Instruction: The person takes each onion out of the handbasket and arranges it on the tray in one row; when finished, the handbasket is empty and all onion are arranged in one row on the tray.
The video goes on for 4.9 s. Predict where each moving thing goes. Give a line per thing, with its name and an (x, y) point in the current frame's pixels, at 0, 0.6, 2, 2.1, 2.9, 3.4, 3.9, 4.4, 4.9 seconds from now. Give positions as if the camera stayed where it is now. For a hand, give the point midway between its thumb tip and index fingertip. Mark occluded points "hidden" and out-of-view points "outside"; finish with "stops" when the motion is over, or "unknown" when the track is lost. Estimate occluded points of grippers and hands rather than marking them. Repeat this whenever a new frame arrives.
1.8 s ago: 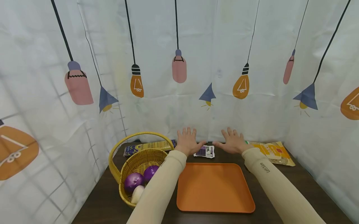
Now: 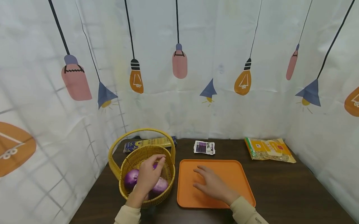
white onion: (141, 191) (141, 191) (141, 191) (141, 191) (143, 191) (143, 192) (144, 187) (148, 178) (156, 178)
left hand: (159, 159) (104, 157) (119, 174) stops
right hand: (188, 179) (171, 176) (145, 177) (143, 181) (135, 192) (135, 194) (137, 188) (141, 178) (149, 178)

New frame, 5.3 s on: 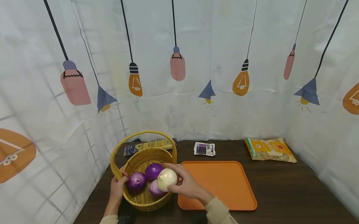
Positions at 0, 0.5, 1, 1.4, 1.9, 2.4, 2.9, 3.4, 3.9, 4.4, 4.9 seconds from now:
white onion: (167, 180) (181, 178) (193, 176) (195, 180) (195, 180) (193, 179) (187, 178) stops
right hand: (160, 178) (174, 180) (187, 177) (189, 180) (189, 181) (188, 181) (184, 180) (184, 179) (183, 180) (185, 179) (189, 174)

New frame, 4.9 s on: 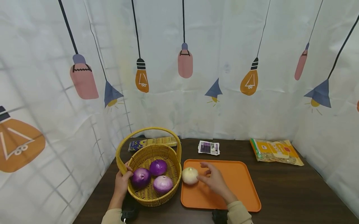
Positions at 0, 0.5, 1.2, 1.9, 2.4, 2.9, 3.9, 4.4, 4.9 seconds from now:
purple onion with a pale side: (163, 184) (163, 184) (163, 184) (163, 184) (160, 185) (157, 188) (156, 182) (160, 178) (173, 170)
right hand: (193, 172) (187, 170) (162, 176) (151, 179) (152, 182) (148, 188) (147, 182) (152, 177) (167, 170)

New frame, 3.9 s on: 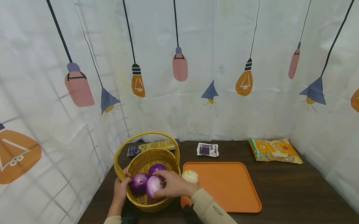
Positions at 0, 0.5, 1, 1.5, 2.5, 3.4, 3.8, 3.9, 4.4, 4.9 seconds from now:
purple onion with a pale side: (154, 187) (158, 182) (171, 173) (184, 173) (209, 171) (215, 174) (213, 176) (213, 177) (212, 177) (209, 177)
right hand: (146, 187) (150, 182) (165, 174) (177, 176) (202, 172) (207, 172) (205, 176) stops

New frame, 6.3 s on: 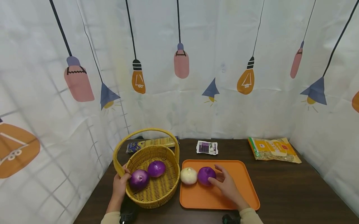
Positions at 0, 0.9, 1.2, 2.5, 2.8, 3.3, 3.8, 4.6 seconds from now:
right hand: (207, 173) (185, 168) (171, 174) (146, 170) (148, 163) (146, 165) (148, 168) (146, 169)

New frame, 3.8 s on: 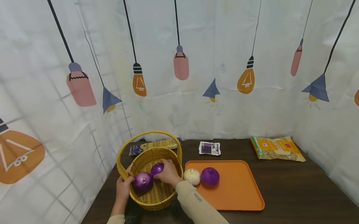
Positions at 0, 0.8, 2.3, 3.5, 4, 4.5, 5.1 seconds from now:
deep purple onion: (158, 170) (158, 169) (165, 178) (201, 181) (219, 177) (231, 173) (233, 174)
right hand: (151, 170) (149, 171) (156, 180) (194, 184) (211, 178) (224, 174) (227, 174)

